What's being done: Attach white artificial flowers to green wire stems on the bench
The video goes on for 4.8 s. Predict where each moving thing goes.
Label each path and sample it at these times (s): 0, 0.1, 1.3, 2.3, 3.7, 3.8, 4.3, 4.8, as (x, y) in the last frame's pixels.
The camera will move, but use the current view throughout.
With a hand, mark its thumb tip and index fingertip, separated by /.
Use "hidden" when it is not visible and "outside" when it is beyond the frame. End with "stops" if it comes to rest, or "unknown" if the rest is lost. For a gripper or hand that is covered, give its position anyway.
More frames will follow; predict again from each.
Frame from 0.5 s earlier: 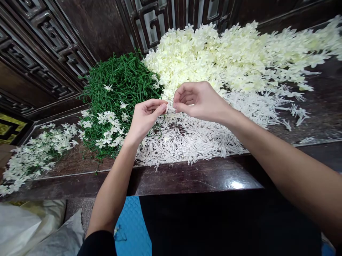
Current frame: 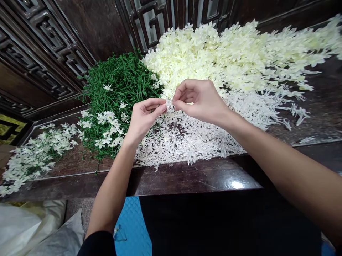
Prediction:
green wire stem: (159, 124) (159, 124) (159, 124) (159, 124) (161, 122) (161, 122) (167, 110) (167, 110)
left hand: (171, 107)/(168, 103) (170, 106)/(168, 102) (171, 106)/(169, 104) (170, 110)/(165, 104) (170, 105)/(170, 109) (171, 106)/(171, 111) (173, 105)/(167, 112) (173, 105)/(167, 113)
right hand: (173, 105)/(175, 102) (173, 105)/(175, 102) (171, 108)/(173, 104) (161, 114)/(165, 105) (169, 107)/(173, 109) stops

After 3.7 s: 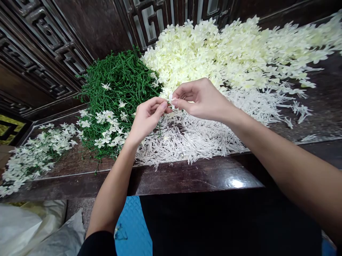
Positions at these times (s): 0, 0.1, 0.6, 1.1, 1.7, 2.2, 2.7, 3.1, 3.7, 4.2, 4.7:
green wire stem: (160, 121) (160, 121) (167, 109) (166, 109) (166, 108) (149, 105) (152, 106) (147, 104) (150, 107) (150, 106) (148, 105)
white artificial flower: (172, 100) (171, 101) (170, 102) (169, 102) (168, 102) (145, 86) (148, 87) (150, 88) (154, 92) (153, 91) (151, 90)
white artificial flower: hidden hidden hidden hidden hidden hidden (171, 110) (168, 107) (170, 108) (169, 106) (166, 103)
left hand: (170, 103)/(170, 108) (171, 104)/(170, 109) (172, 104)/(167, 111) (172, 104)/(166, 112) (172, 102)/(167, 111) (151, 95)/(148, 92) (155, 89)/(156, 103) (165, 105)/(148, 109) (173, 111)/(154, 111) (170, 109)/(151, 110) (169, 107)/(149, 110)
right hand: (169, 106)/(173, 108) (169, 108)/(173, 109) (170, 107)/(172, 109) (170, 107)/(171, 110) (169, 107)/(169, 110) (176, 107)/(178, 110) (173, 117)/(172, 120) (176, 110)/(170, 110) (169, 110)/(170, 107) (170, 101)/(172, 98) (167, 100)/(170, 99)

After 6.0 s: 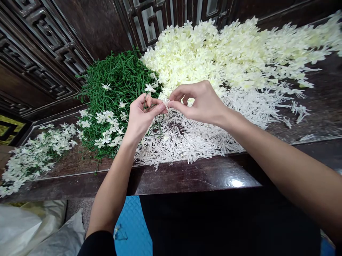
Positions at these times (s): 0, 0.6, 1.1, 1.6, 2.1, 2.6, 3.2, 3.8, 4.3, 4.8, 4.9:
green wire stem: (147, 103) (148, 103) (146, 102) (147, 102) (143, 100) (160, 105) (167, 100) (166, 100) (168, 102) stops
white artificial flower: (150, 88) (150, 88) (147, 87) (150, 87) (143, 83) (156, 87) hidden hidden hidden hidden hidden
white artificial flower: (166, 105) (167, 105) (169, 103) (170, 104) (175, 98) (170, 107) (172, 102) (176, 95) (173, 99) stops
left hand: (169, 106)/(149, 107) (168, 107)/(150, 108) (168, 107)/(148, 107) (168, 107)/(147, 108) (161, 93)/(150, 101) (159, 89)/(163, 105) (166, 103)/(167, 97) (161, 104)/(167, 103) (167, 104)/(169, 108) stops
right hand: (169, 105)/(166, 108) (168, 105)/(166, 110) (162, 110)/(166, 111) (162, 113)/(163, 105) (166, 105)/(173, 106) (163, 115)/(168, 115) (166, 109)/(168, 110) (165, 102)/(172, 103) (166, 104)/(169, 103) (166, 108)/(170, 102) (166, 108)/(170, 105)

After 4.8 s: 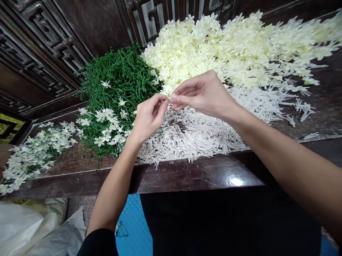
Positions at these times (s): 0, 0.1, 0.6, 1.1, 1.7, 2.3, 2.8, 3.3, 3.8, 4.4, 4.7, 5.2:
green wire stem: (169, 100) (169, 100) (168, 102) (168, 102) (168, 103) (165, 99) (167, 102) (112, 82) (127, 83) hidden hidden hidden
green wire stem: hidden hidden hidden hidden hidden hidden hidden (159, 128) (166, 89) (176, 82) (167, 90) (159, 103)
white artificial flower: (173, 97) (172, 97) (172, 100) (171, 101) (170, 103) (170, 97) (171, 101) (114, 68) (127, 69) hidden hidden hidden
left hand: (167, 103)/(170, 106) (167, 103)/(170, 107) (166, 102)/(168, 106) (167, 101)/(167, 107) (164, 103)/(167, 109) (163, 100)/(166, 101) (165, 101)/(167, 106) (117, 81)/(116, 77) (139, 83)/(132, 77) (155, 103)/(159, 100) (166, 98)/(168, 96) (156, 89)/(161, 100)
right hand: (166, 105)/(170, 100) (166, 106)/(171, 102) (167, 106)/(171, 108) (165, 109)/(169, 110) (169, 109)/(171, 113) (166, 105)/(169, 105) (167, 106)/(169, 107) (156, 134)/(162, 139) (171, 97)/(167, 94) (180, 82)/(182, 77) (167, 95)/(177, 86) (181, 106)/(179, 102)

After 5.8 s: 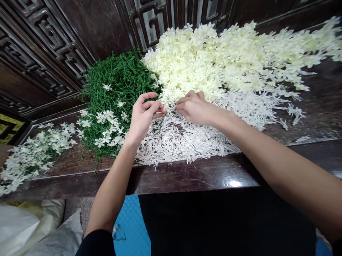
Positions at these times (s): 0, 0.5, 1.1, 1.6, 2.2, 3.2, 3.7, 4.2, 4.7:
green wire stem: (159, 110) (159, 115) (160, 119) (159, 117) (159, 116) (160, 119) stops
white artificial flower: (174, 107) (172, 99) (163, 103) (167, 106) (166, 100) (167, 104) (167, 105) (170, 103) (172, 104)
left hand: (158, 102)/(156, 97) (167, 107)/(168, 104) (167, 106)/(166, 104) (167, 106)/(166, 106) (166, 101)/(169, 102) (170, 102)/(168, 105) (170, 102)/(166, 105) (172, 104)/(167, 106) (172, 104)/(169, 107)
right hand: (180, 111)/(179, 118) (176, 102)/(173, 100) (175, 119)/(174, 117) (173, 108)/(169, 107) (167, 102)/(170, 102) (167, 105)/(167, 104) (164, 110)/(168, 98) (163, 114)/(168, 103) (165, 111)/(172, 109)

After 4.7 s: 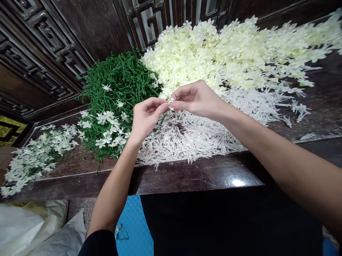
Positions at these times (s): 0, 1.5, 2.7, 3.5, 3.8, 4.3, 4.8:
green wire stem: (162, 117) (167, 107) (166, 108) (154, 105) (154, 105) (156, 109) (156, 114)
white artificial flower: (172, 103) (171, 103) (168, 106) (152, 87) (151, 87) hidden hidden
white artificial flower: hidden hidden hidden hidden (179, 103) (171, 101) (165, 103)
left hand: (172, 103)/(169, 106) (166, 105)/(168, 108) (162, 108)/(168, 112) (151, 98)/(150, 94) (151, 100)/(145, 95) (171, 108)/(169, 104) (166, 102)/(164, 102)
right hand: (165, 110)/(172, 108) (173, 105)/(170, 107) (172, 108)/(167, 112) (179, 105)/(183, 112) (179, 106)/(182, 112) (164, 105)/(173, 99) (171, 112)/(169, 112)

